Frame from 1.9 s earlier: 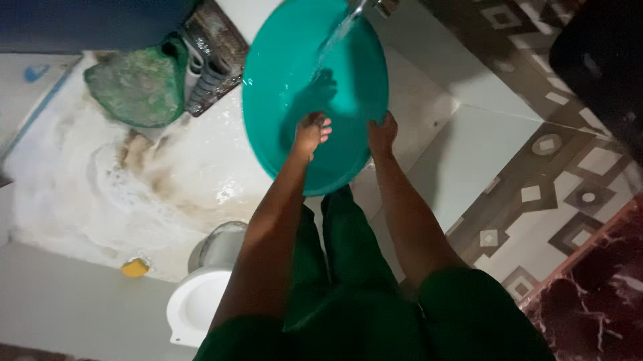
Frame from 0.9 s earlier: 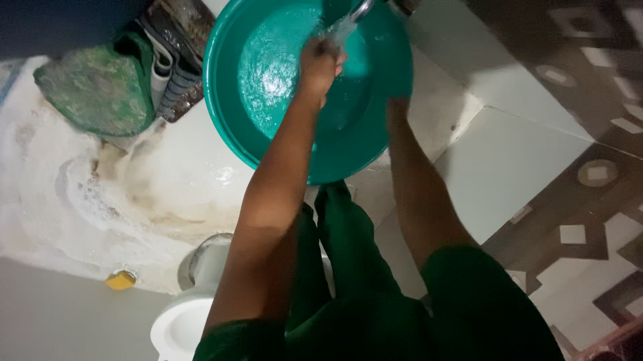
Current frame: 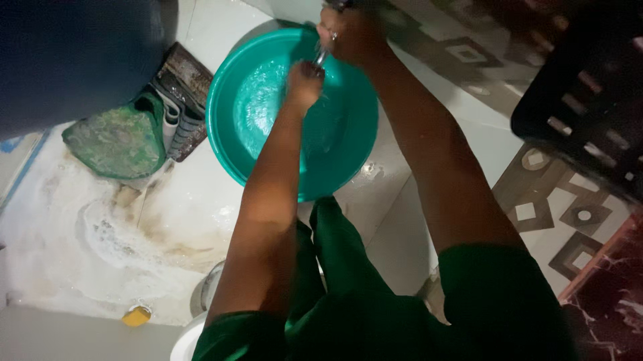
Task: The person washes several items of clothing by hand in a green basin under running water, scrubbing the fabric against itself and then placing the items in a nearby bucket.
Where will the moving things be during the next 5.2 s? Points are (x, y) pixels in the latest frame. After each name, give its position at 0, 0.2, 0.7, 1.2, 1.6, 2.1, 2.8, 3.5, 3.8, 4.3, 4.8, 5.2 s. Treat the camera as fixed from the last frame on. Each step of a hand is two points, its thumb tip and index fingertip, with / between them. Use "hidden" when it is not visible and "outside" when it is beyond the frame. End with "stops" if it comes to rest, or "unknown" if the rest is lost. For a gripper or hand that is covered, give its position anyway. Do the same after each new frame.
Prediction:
green floral mat: (117, 138) (117, 138) (117, 138) (117, 138) (117, 138) (117, 138) (117, 138) (92, 220) (147, 223) (272, 119) (256, 155) (256, 155)
chrome tap handle: (342, 20) (342, 22) (372, 23) (372, 23) (372, 23) (372, 23) (372, 23) (372, 23) (372, 23) (372, 23) (372, 23) hidden
left hand: (322, 71)/(319, 69) (321, 75)/(315, 70) (306, 76)/(304, 70) (288, 80)/(287, 75) (310, 81)/(311, 71) (224, 132)/(220, 122) (180, 163)/(141, 153) (94, 190)/(83, 173) (101, 222)/(86, 213) (244, 115)/(239, 101) (211, 138)/(201, 126) (181, 153)/(162, 145)
right hand: (320, 30)/(330, 30) (317, 39)/(330, 35) (301, 52)/(299, 49) (275, 60)/(269, 58) (303, 79)/(301, 84) (211, 118)/(213, 109) (177, 136)/(175, 103) (160, 163)/(151, 105) (156, 151)/(138, 131) (298, 71)/(307, 67) (255, 138)/(243, 115) (174, 138)/(155, 113)

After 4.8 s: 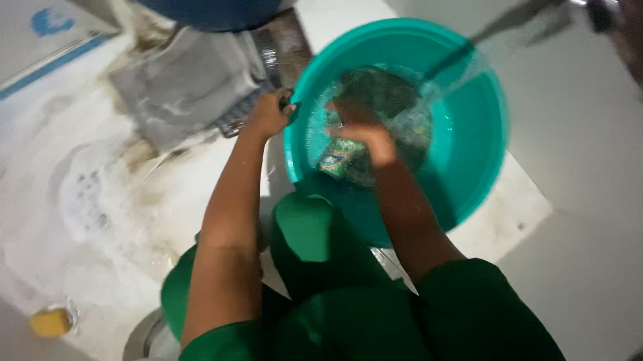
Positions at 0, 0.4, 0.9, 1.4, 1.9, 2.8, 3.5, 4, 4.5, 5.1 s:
light gray folded mat: (186, 88) (186, 88) (178, 87) (334, 69) (383, 126) (349, 114) stops
blue-gray striped mat: (239, 112) (239, 112) (239, 112) (239, 112) (239, 112) (221, 79) (293, 37) (371, 154) (427, 150) (427, 150)
dark gray folded mat: hidden hidden hidden hidden hidden hidden (204, 78) (204, 78) (204, 78) (237, 79)
left hand: (293, 109)/(288, 95) (247, 115)/(235, 99) (223, 99)/(190, 79) (313, 90)/(329, 52) (396, 118)/(395, 99) (262, 114)/(254, 109) (245, 66)/(231, 35) (364, 129)/(370, 110) (258, 97)/(255, 93) (251, 125)/(247, 122)
right hand: (330, 131)/(331, 105) (250, 98)/(251, 66) (225, 98)/(223, 94) (354, 78)/(360, 76) (453, 95)/(463, 81) (256, 87)/(273, 64) (308, 43)/(317, 36) (396, 113)/(400, 105) (277, 91)/(278, 75) (273, 82)/(285, 66)

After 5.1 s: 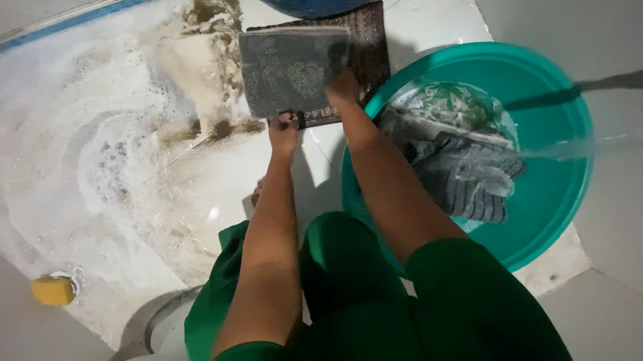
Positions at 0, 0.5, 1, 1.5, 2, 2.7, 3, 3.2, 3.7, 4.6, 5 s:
dark gray folded mat: (294, 72) (415, 119) (445, 139) (452, 128) (452, 128) (452, 128) (452, 128) (452, 128) hidden hidden hidden
brown patterned mat with magenta lining: (364, 55) (364, 55) (364, 55) (318, 68) (318, 64) (304, 74) (449, 148) (490, 169) (481, 167) (474, 183) (467, 184)
left hand: (296, 121)/(291, 116) (280, 78)/(281, 71) (387, 141)/(390, 127) (281, 123)/(282, 127) (286, 120)/(286, 120) (274, 78)/(262, 63) (377, 94)/(393, 93) (419, 140)/(400, 110) (435, 178)/(424, 167) (428, 199)/(442, 158) (431, 187)/(445, 154)
right hand: (326, 81)/(342, 66) (419, 111)/(444, 92) (415, 134)/(420, 120) (317, 116)/(309, 84) (315, 104)/(305, 83) (407, 87)/(398, 59) (545, 206)/(526, 171) (487, 177)/(488, 165) (425, 190)/(432, 175) (424, 199)/(463, 165) (426, 182)/(465, 170)

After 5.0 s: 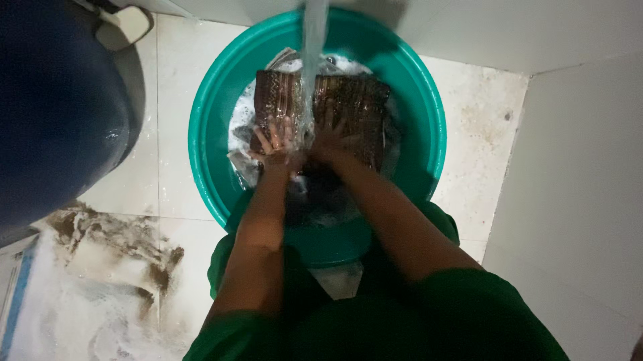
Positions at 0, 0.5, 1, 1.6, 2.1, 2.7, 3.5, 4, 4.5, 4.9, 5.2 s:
teal plastic basin: (318, 135) (318, 135) (312, 125) (302, 128) (300, 143) (345, 128) stops
brown patterned mat with magenta lining: (321, 118) (319, 115) (320, 116) (310, 121) (314, 135) (317, 231) stops
pale bucket of orange floral mats: hidden hidden hidden hidden hidden outside outside outside (612, 181) (603, 152) (624, 139)
left hand: (307, 146)/(286, 118) (303, 165)/(287, 125) (311, 170)/(289, 127) (315, 177)/(303, 134) (362, 161)/(356, 150) (454, 267)/(462, 247) outside (583, 348)/(593, 356) (471, 106)/(479, 99) (467, 122)/(469, 123) (470, 125)/(472, 113)
right hand: (294, 149)/(313, 111) (307, 151)/(309, 126) (403, 106)/(414, 97) (382, 106)/(390, 104) (381, 137)/(383, 122) (453, 252)/(458, 240) outside (516, 349)/(547, 343) (489, 196)/(509, 178) (540, 174)/(615, 167) (570, 168)/(635, 158)

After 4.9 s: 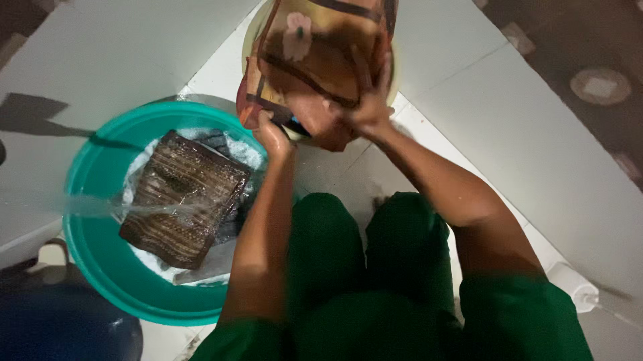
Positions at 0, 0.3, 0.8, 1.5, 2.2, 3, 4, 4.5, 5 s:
brown patterned mat with magenta lining: (185, 199) (185, 199) (185, 199) (185, 199) (185, 199) (221, 187) (197, 194) (151, 199) (211, 195)
pale bucket of orange floral mats: (320, 65) (316, 45) (329, 32) (372, 2) (330, 52) (343, 65) stops
left hand: (266, 112)/(271, 109) (270, 113)/(262, 104) (281, 97)/(266, 90) (321, 65)/(298, 62) (269, 195)/(228, 192) (275, 210)/(239, 200) (225, 223)/(202, 226) (85, 268)/(40, 259) (217, 219)/(194, 203)
right hand: (326, 106)/(356, 53) (331, 86)/(352, 38) (345, 52)/(350, 39) (374, 37)/(375, 6) (311, 83)/(309, 43) (271, 190)/(242, 172) (208, 188)/(197, 190) (97, 170)/(83, 179) (204, 183)/(195, 174)

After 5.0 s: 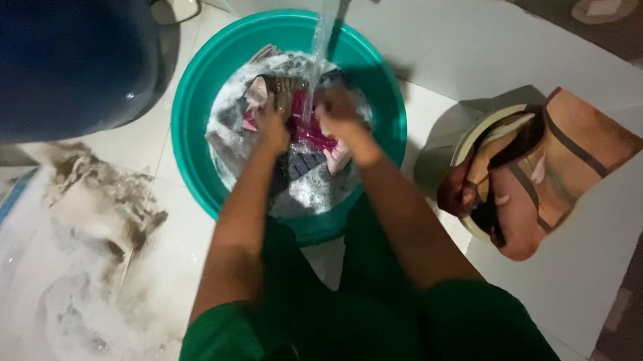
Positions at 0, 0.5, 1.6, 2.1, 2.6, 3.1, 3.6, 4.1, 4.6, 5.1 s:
brown patterned mat with magenta lining: (294, 112) (304, 129) (302, 103) (310, 31) (301, 108) (307, 117) (304, 117) (307, 144) (307, 126) (304, 122)
left hand: (282, 129)/(286, 101) (309, 154)/(299, 137) (294, 111)/(282, 107) outside (311, 141)/(305, 122) (300, 151)/(296, 97) (303, 157)/(289, 105) (307, 187)/(291, 137) (289, 152)/(291, 106) (297, 175)/(284, 120)
right hand: (318, 103)/(323, 92) (298, 134)/(319, 108) (329, 89)/(335, 83) (355, 42)/outside (301, 131)/(334, 79) (302, 134)/(302, 109) (295, 133)/(295, 114) (301, 159)/(303, 146) (296, 125)/(299, 115) (301, 146)/(304, 136)

